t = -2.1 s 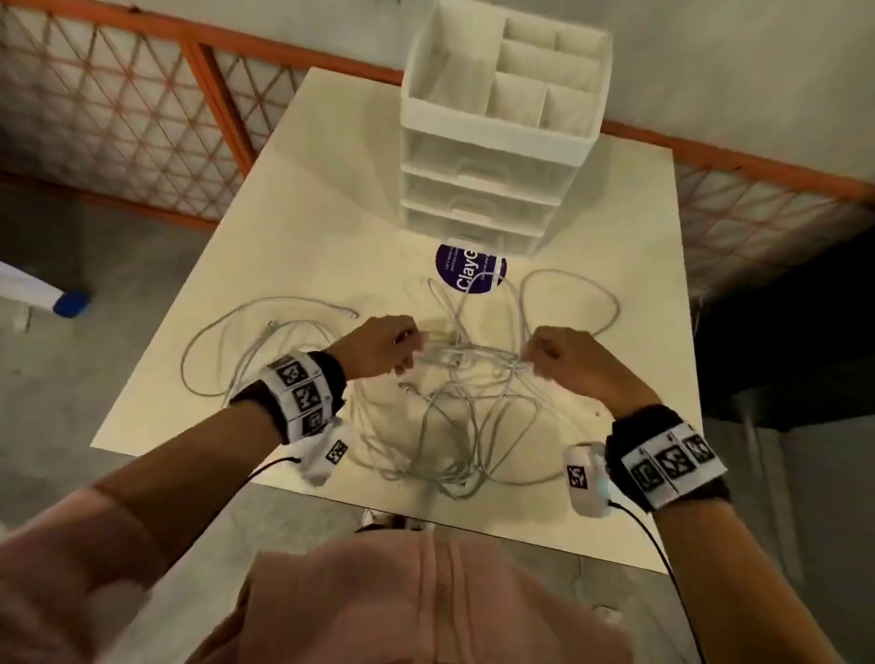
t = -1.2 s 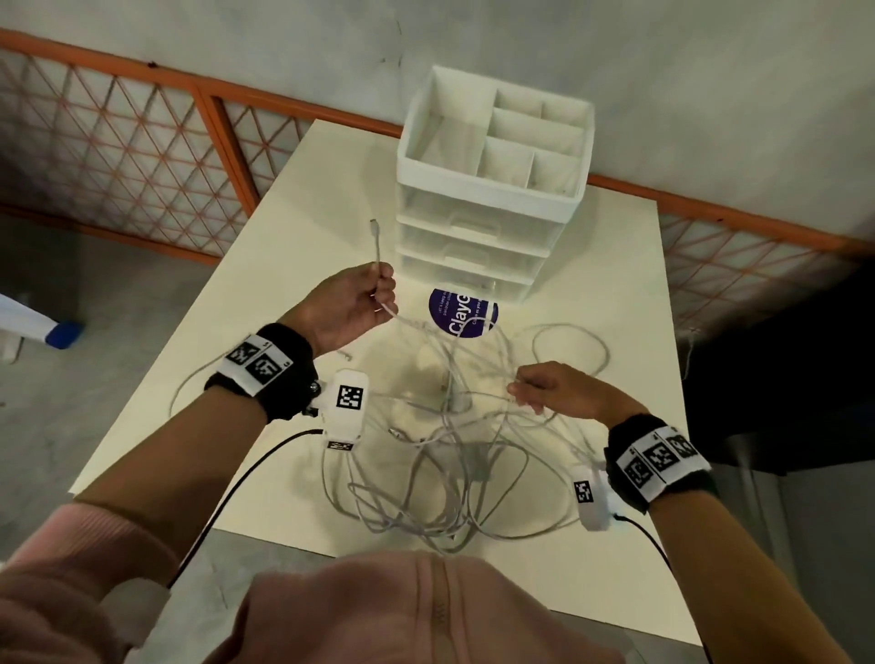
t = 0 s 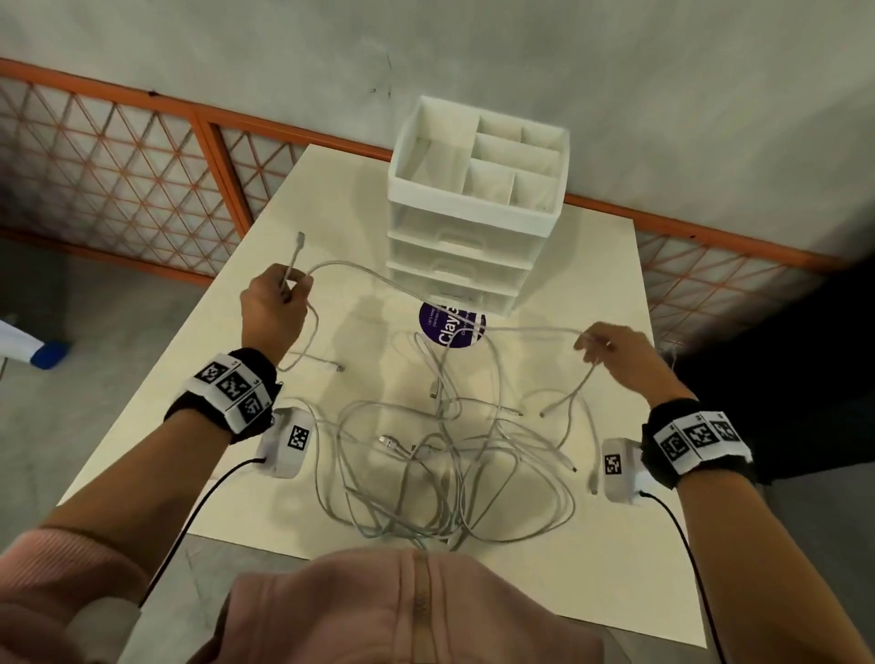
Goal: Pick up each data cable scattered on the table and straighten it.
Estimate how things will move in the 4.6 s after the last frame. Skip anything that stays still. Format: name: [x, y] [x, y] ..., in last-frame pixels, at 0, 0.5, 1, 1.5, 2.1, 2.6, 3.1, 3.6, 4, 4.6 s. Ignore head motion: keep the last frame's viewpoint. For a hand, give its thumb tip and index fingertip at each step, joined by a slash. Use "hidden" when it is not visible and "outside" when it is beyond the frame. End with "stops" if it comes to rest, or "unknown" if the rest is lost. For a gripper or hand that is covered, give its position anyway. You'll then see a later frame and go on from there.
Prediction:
bunch of white data cables: [431, 304] [407, 320] [398, 299] [401, 285] [435, 282] [383, 317] [437, 304] [424, 257] [465, 301] [475, 288]
left hand: [302, 276]/[299, 284] [348, 300]/[342, 307] [357, 302]/[350, 311] [384, 287]/[375, 291] [432, 283]/[445, 296] [353, 203]/[358, 231] [444, 315]/[443, 328] [336, 247]/[319, 246] [479, 317]/[471, 327] [435, 268]/[411, 291]
right hand: [584, 341]/[578, 353] [484, 361]/[479, 359] [437, 395]/[435, 386] [424, 306]/[426, 306] [454, 219]/[457, 225] [415, 368]/[431, 381] [446, 313]/[449, 321] [538, 325]/[539, 346] [483, 291]/[485, 310] [584, 347]/[587, 323]

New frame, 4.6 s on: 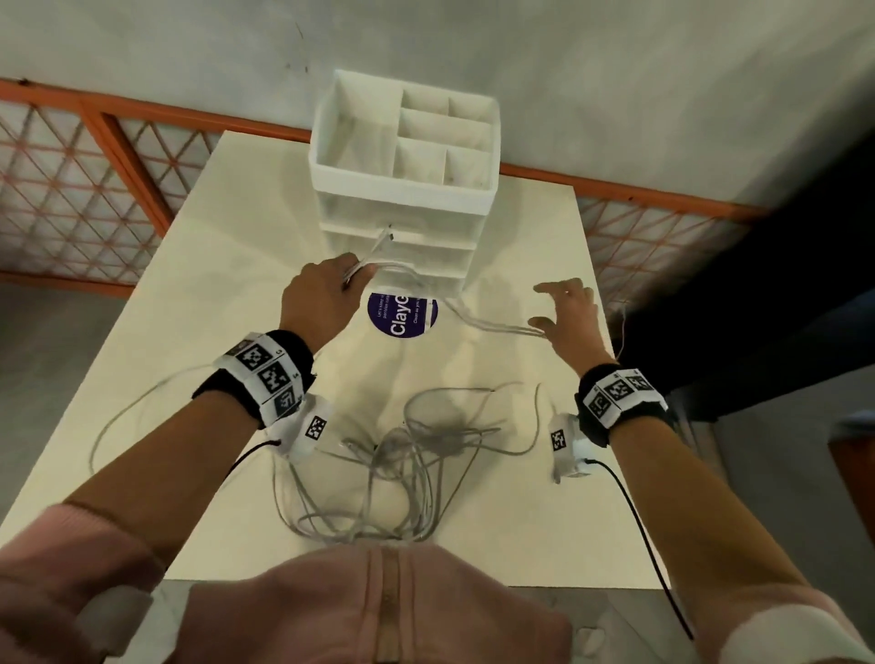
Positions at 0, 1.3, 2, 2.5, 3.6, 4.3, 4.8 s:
bunch of white data cables: [417, 278] [384, 292] [400, 278] [364, 237] [404, 251] [419, 228] [416, 282]
left hand: [372, 261]/[350, 288] [386, 231]/[401, 278] [401, 309]/[397, 293] [252, 177]/[264, 206] [341, 191]/[304, 241] [307, 223]/[279, 262] [331, 267]/[298, 291]
right hand: [535, 324]/[536, 299] [379, 296]/[393, 264] [419, 277]/[425, 288] [448, 330]/[457, 345] [467, 324]/[478, 344] [547, 247]/[541, 247] [517, 287]/[515, 287]

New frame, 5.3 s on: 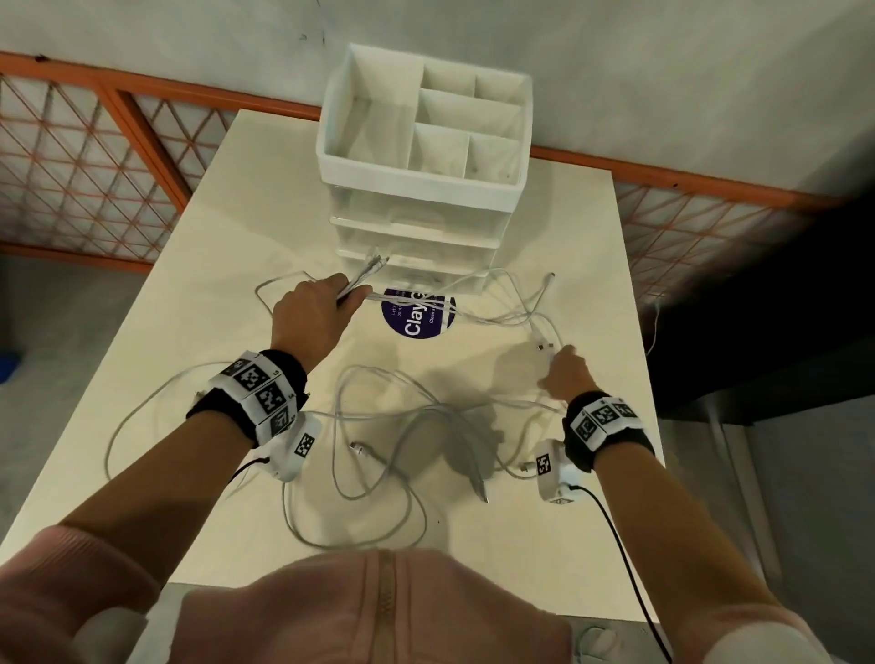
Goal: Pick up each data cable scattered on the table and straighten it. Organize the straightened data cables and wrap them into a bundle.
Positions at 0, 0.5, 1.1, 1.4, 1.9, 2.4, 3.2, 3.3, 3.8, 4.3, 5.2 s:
bunch of white data cables: [431, 301] [395, 300] [359, 293] [327, 326] [332, 303] [362, 297] [338, 298] [347, 308] [398, 301] [381, 162] [409, 234]
left hand: [366, 287]/[337, 304] [392, 302]/[383, 322] [361, 259]/[372, 309] [283, 197]/[280, 256] [287, 152]/[291, 209] [256, 115]/[272, 180] [322, 126]/[327, 194] [338, 136]/[343, 203] [394, 276]/[374, 256] [284, 113]/[297, 151] [380, 228]/[374, 260]
right hand: [540, 382]/[569, 354] [467, 327]/[467, 326] [386, 263]/[374, 301] [352, 366]/[386, 370] [413, 335]/[446, 254] [424, 370]/[434, 392] [393, 319]/[426, 201] [363, 343]/[369, 237] [424, 307]/[424, 320] [444, 333]/[468, 338] [456, 269]/[473, 305]

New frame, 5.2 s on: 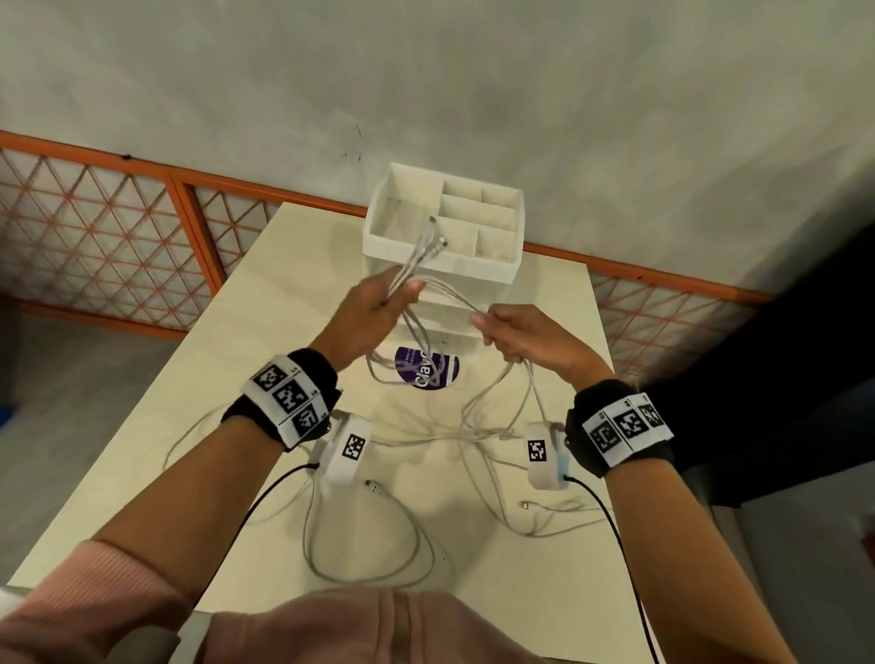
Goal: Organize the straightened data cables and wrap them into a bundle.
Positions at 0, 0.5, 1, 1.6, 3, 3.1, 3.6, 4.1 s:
bunch of white data cables: [440, 288] [433, 299] [443, 366] [426, 365] [372, 351] [368, 351] [406, 306] [387, 274]
left hand: [419, 282]/[414, 304] [368, 271]/[353, 288] [395, 341]/[376, 348] [417, 362]/[396, 345] [372, 260]/[378, 289] [342, 247]/[350, 274] [390, 360]/[382, 348] [335, 255]/[340, 281]
right hand: [473, 315]/[485, 344] [521, 376]/[536, 370] [532, 514]/[535, 506] [489, 436]/[494, 433] [359, 374]/[375, 396] [375, 386]/[403, 404] [409, 309]/[428, 321] [432, 381]/[448, 388]

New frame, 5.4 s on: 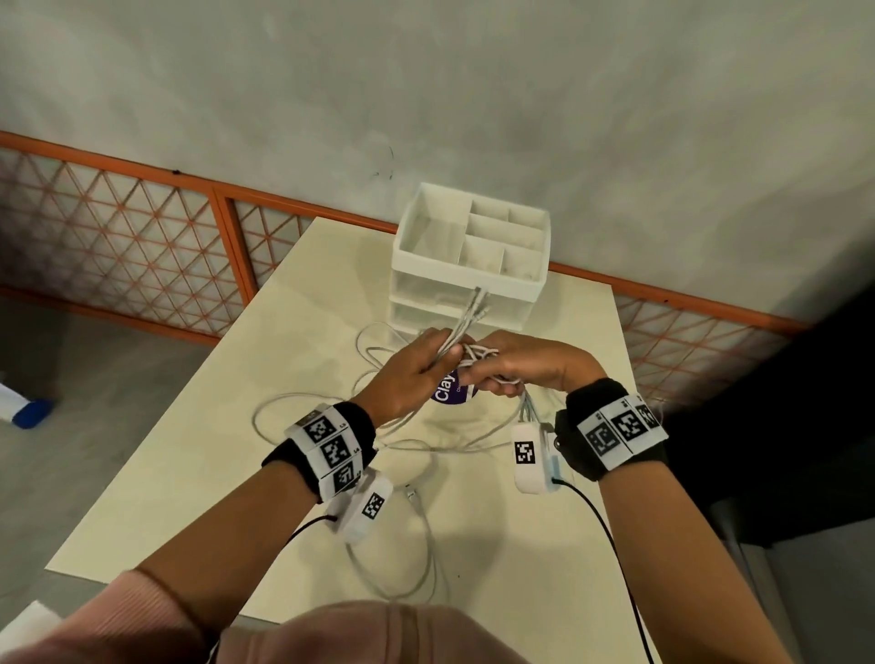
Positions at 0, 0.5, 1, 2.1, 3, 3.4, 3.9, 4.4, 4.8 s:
bunch of white data cables: [468, 352] [469, 321] [458, 300] [422, 305] [434, 276] [424, 348] [430, 395] [440, 405] [420, 365]
white data cable: [390, 594] [390, 594] [390, 594] [390, 594] [390, 594] [390, 594] [390, 594] [399, 534] [466, 470]
left hand: [458, 344]/[468, 352] [457, 324]/[453, 331] [437, 297]/[423, 308] [388, 274]/[370, 293] [380, 239]/[374, 258] [399, 336]/[382, 344] [396, 369]/[378, 375] [406, 373]/[384, 382] [440, 370]/[432, 375]
right hand: [457, 380]/[474, 387] [482, 357]/[487, 346] [499, 327]/[499, 323] [496, 373]/[508, 373] [537, 375]/[532, 386] [515, 416]/[499, 374] [438, 452]/[461, 435] [449, 525]/[449, 498] [459, 405]/[455, 402]

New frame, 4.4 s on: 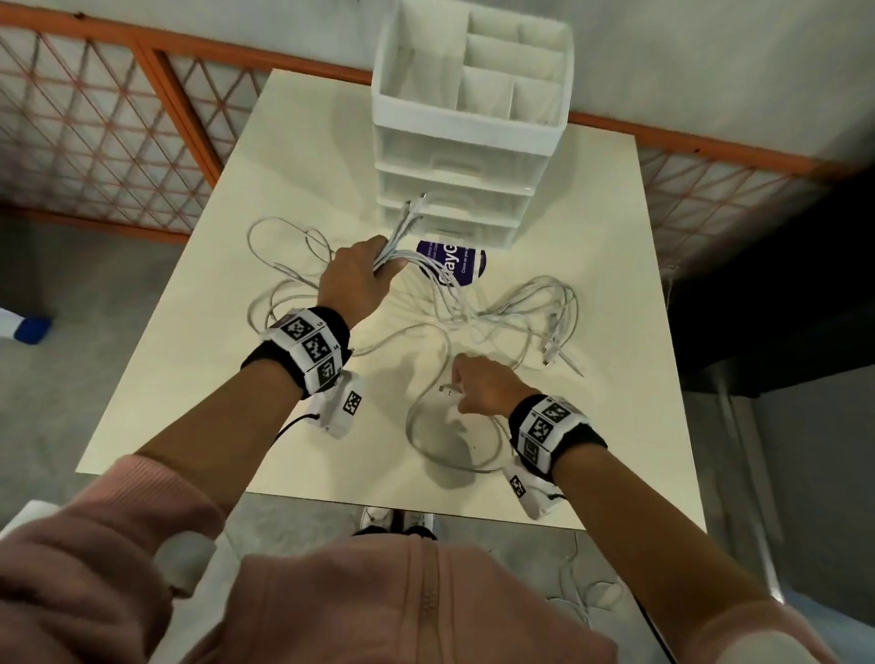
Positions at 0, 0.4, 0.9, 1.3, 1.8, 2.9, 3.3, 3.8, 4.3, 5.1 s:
bunch of white data cables: [444, 288] [419, 243] [458, 213] [472, 206] [483, 200] [471, 202] [488, 188] [483, 181] [468, 189] [501, 188]
left hand: [404, 255]/[380, 267] [443, 247]/[433, 253] [465, 198]/[473, 234] [479, 196]/[482, 239] [500, 206]/[490, 222] [479, 170]/[490, 200] [496, 176]/[521, 200] [491, 170]/[508, 195] [476, 97]/[494, 144] [486, 227]/[480, 186]
right hand: [461, 404]/[460, 380] [467, 285]/[463, 282] [468, 183]/[495, 152] [476, 171]/[484, 130] [485, 113]/[483, 104] [512, 101]/[507, 116] [503, 110]/[518, 113] [486, 117]/[496, 99] [453, 178]/[466, 147] [507, 202]/[520, 211]

